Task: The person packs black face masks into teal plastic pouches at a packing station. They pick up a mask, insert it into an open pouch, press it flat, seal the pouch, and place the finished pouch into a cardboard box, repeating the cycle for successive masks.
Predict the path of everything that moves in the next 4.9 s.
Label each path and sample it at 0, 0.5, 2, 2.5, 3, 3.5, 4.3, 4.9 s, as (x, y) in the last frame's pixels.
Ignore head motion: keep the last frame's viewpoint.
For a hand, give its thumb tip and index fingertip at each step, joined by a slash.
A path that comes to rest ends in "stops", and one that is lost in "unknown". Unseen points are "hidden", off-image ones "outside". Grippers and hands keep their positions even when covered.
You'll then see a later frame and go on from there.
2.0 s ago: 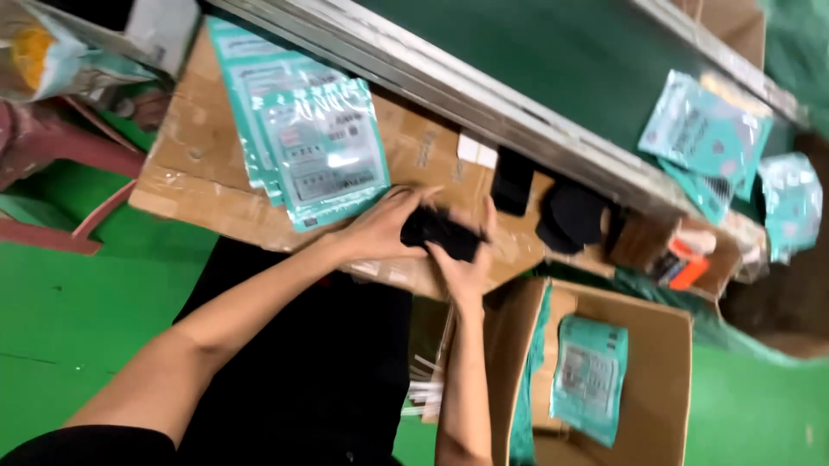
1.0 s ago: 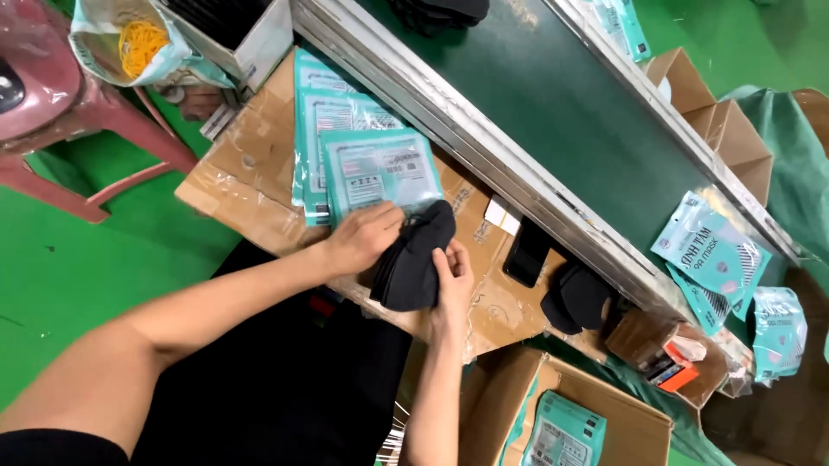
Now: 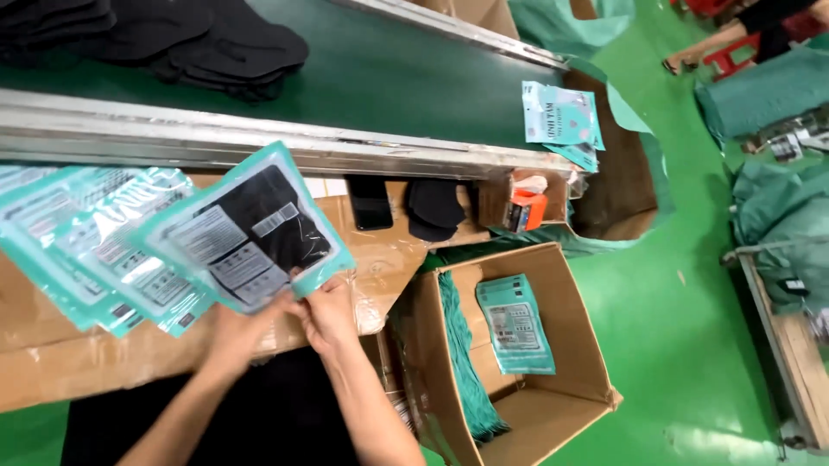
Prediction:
stack of black face masks: (269, 227) (279, 282) (294, 287) hidden hidden hidden hidden hidden
teal plastic pouch: (246, 230) (277, 283) (351, 251) (501, 144) stops
stack of black face masks: (240, 54) (240, 54) (240, 54) (203, 49) (300, 252) (290, 274) (256, 319) (244, 285)
teal plastic pouch: (136, 256) (136, 256) (136, 256) (136, 256) (136, 256) (136, 256) (194, 240) (161, 234)
left hand: (275, 289)/(269, 279) (256, 295)/(257, 277) (254, 230)/(241, 217) (192, 85)/(206, 49) (266, 281)/(265, 222) (259, 296)/(241, 249) (230, 287)/(225, 281) (264, 308)/(246, 282)
right hand: (293, 277)/(292, 278) (301, 294)/(312, 268) (356, 235)/(364, 230) (356, 229)/(361, 207) (302, 274)/(321, 235) (297, 284)/(301, 262) (265, 302)/(278, 290) (277, 306)/(280, 291)

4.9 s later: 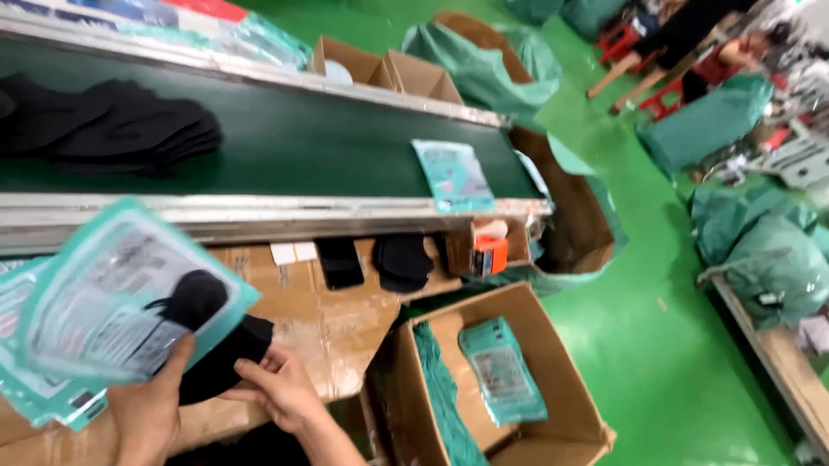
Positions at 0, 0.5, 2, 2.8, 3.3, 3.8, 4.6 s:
stack of black face masks: (214, 334) (239, 364) hidden hidden hidden hidden hidden
teal plastic pouch: (132, 295) (237, 352) (388, 159) stops
stack of black face masks: (155, 129) (155, 129) (214, 156) (211, 347) (240, 317) (149, 373) (190, 318)
teal plastic pouch: (39, 382) (39, 382) (39, 382) (39, 382) outside outside (113, 292)
left hand: (237, 356)/(219, 333) (241, 365)/(237, 329) (222, 164)/(230, 145) (240, 368)/(201, 291) (91, 375)/(93, 354) (110, 349)/(101, 349) (183, 350)/(177, 336)
right hand: (248, 351)/(251, 336) (277, 359)/(282, 329) (321, 240)/(332, 203) (237, 358)/(248, 309) (273, 305)/(274, 284) (186, 334)/(187, 329) (229, 359)/(225, 346)

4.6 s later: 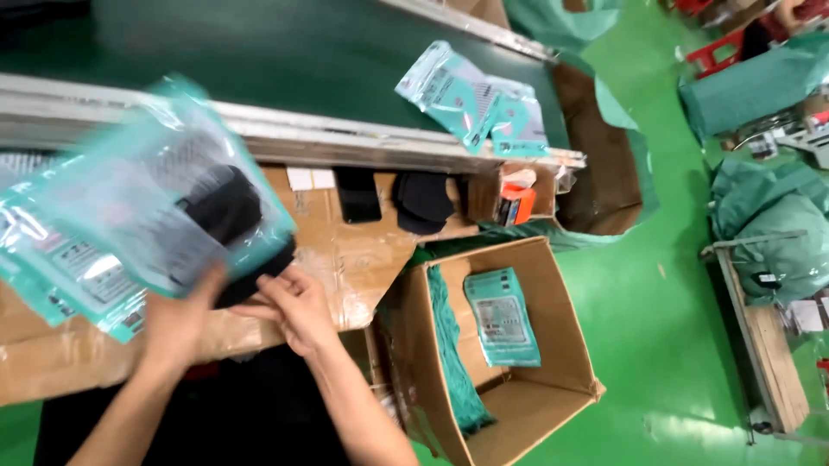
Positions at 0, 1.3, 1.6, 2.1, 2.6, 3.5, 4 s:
stack of black face masks: (236, 233) (269, 342) (280, 349) hidden hidden hidden hidden
teal plastic pouch: (162, 194) (240, 379) (241, 394) (428, 196) (437, 249) stops
stack of black face masks: hidden (177, 83) (177, 83) (225, 68) (289, 106) (289, 309) (224, 270)
left hand: (223, 263)/(216, 249) (244, 310)/(238, 299) (273, 324)/(265, 310) (188, 59)/(190, 22) (262, 105)/(267, 87) (287, 309)/(266, 240) (258, 288)/(207, 203)
right hand: (265, 279)/(261, 265) (353, 272)/(348, 270) (346, 289)/(342, 284) (425, 191)/(450, 168) (375, 254)/(382, 232) (305, 293)/(348, 224) (254, 284)/(301, 205)

